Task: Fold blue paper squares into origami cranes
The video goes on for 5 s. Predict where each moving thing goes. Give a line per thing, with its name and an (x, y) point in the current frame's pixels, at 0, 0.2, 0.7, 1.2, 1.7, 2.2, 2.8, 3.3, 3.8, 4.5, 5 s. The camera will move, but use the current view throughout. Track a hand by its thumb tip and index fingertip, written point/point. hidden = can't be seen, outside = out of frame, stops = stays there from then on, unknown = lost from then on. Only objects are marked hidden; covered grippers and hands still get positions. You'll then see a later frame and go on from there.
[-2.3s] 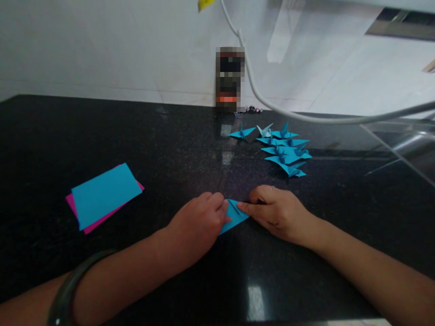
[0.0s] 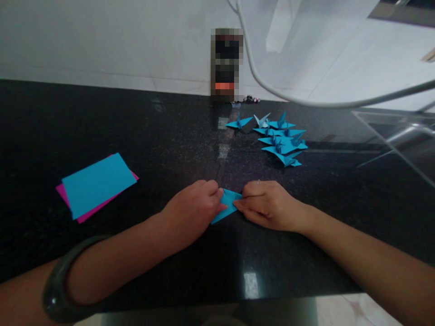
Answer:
partly folded blue paper: (228, 204) (228, 204) (229, 203) (229, 203) (231, 203) (230, 202) (232, 203) (234, 201) (235, 200) (238, 195) (238, 195)
left hand: (224, 205)/(220, 201) (224, 206)/(220, 201) (225, 206)/(220, 201) (222, 205)/(224, 197) (218, 203)/(230, 196) (217, 206)/(226, 193) (224, 209)/(229, 198) (227, 212)/(228, 197) (229, 211)/(229, 196) (222, 206)/(223, 195) (228, 209)/(229, 201)
right hand: (240, 209)/(242, 213) (241, 210)/(242, 213) (245, 216)/(243, 216) (244, 215)/(244, 216) (244, 216)/(244, 216) (244, 217)/(243, 216) (246, 207)/(236, 201) (263, 214)/(246, 205) (253, 224)/(248, 202) (249, 180)/(240, 170) (246, 198)/(231, 182)

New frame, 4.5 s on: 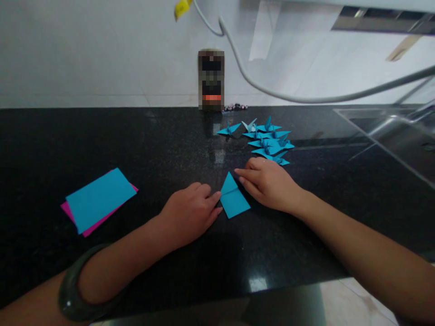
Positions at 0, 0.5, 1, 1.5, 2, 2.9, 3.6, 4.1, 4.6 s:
partly folded blue paper: (232, 197) (232, 197) (227, 186) (226, 203) (227, 204) (224, 208) stops
left hand: (218, 208)/(218, 198) (224, 211)/(225, 203) (219, 201)/(223, 191) (218, 201)/(219, 189) (216, 210)/(215, 202) (216, 210)/(213, 202) stops
right hand: (240, 182)/(232, 174) (239, 199)/(225, 185) (241, 191)/(234, 193) (233, 192)/(232, 190) (233, 192)/(231, 186) (233, 207)/(231, 207) (236, 211)/(230, 209) (239, 217)/(231, 211) (242, 223)/(229, 212)

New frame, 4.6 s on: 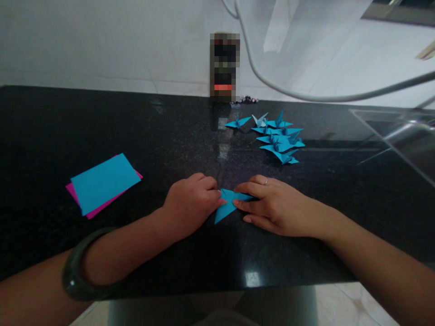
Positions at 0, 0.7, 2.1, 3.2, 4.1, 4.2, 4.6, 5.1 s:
left hand: (221, 199)/(215, 198) (222, 199)/(218, 196) (221, 199)/(216, 198) (221, 199)/(215, 197) (220, 198)/(213, 196) (220, 198)/(213, 196) (220, 198)/(214, 197) (227, 213)/(224, 207)
right hand: (246, 218)/(233, 206) (247, 221)/(232, 206) (243, 222)/(233, 209) (243, 225)/(235, 212) (241, 227)/(235, 215) (241, 227)/(235, 215) (245, 231)/(233, 213) (248, 230)/(235, 214)

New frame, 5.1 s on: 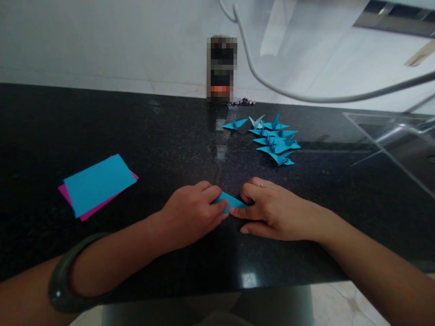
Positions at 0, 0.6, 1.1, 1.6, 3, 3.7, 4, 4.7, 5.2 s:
partly folded blue paper: (230, 202) (230, 204) (230, 204) (231, 203) (225, 212) (232, 190) stops
left hand: (223, 214)/(221, 208) (225, 222)/(221, 210) (225, 221)/(221, 210) (226, 222)/(220, 212) (222, 199)/(221, 189) (226, 188)/(225, 192) (227, 190)/(226, 193) (222, 190)/(227, 190) (221, 188)/(227, 188)
right hand: (244, 231)/(231, 215) (241, 203)/(224, 194) (248, 207)/(228, 202) (273, 220)/(253, 219) (234, 211)/(238, 203) (244, 193)/(235, 191) (242, 195)/(235, 193) (239, 199)/(234, 193) (237, 200)/(235, 193)

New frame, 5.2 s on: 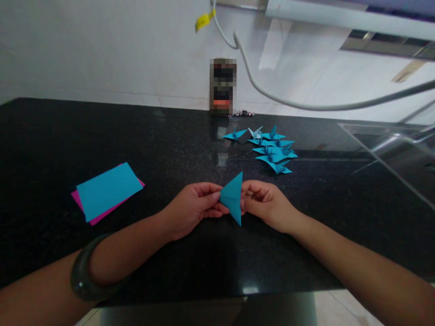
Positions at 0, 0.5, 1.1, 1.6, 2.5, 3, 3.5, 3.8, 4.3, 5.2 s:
partly folded blue paper: (232, 197) (245, 201) (246, 217) (230, 184) (234, 197) (234, 199) stops
left hand: (222, 196)/(228, 195) (234, 198)/(237, 198) (242, 208)/(235, 223) (224, 186)/(225, 195) (235, 217)/(231, 223) (235, 217)/(229, 225) (235, 217)/(226, 225) (236, 214)/(223, 222) (237, 223)/(226, 224) (234, 210)/(222, 213)
right hand: (236, 206)/(235, 200) (238, 204)/(235, 196) (242, 208)/(235, 200) (243, 191)/(240, 198) (235, 203)/(240, 202) (235, 198)/(243, 205) (240, 191)/(239, 201) (238, 195)/(234, 205) (238, 197)/(234, 205) (238, 192)/(240, 204)

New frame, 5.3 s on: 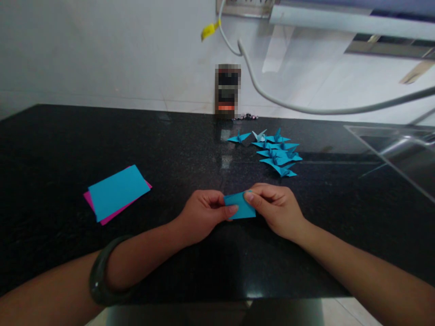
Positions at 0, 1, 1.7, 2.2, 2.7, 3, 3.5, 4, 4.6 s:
partly folded blue paper: (240, 205) (240, 206) (233, 191) (234, 193) (233, 193) (237, 197) (243, 203) (240, 197) (239, 190)
left hand: (239, 210)/(229, 216) (236, 196)/(238, 204) (239, 205)/(236, 206) (241, 205)/(238, 208) (239, 204)/(235, 209) (242, 210)/(235, 215) (244, 218)/(238, 224) (241, 212)/(234, 216) (230, 187)/(226, 191)
right hand: (245, 196)/(246, 207) (245, 195)/(245, 206) (236, 210)/(245, 209) (236, 211)/(246, 215) (249, 189)/(254, 196) (243, 200)/(244, 196) (237, 206)/(246, 208) (245, 188)/(249, 195) (243, 195)/(248, 196)

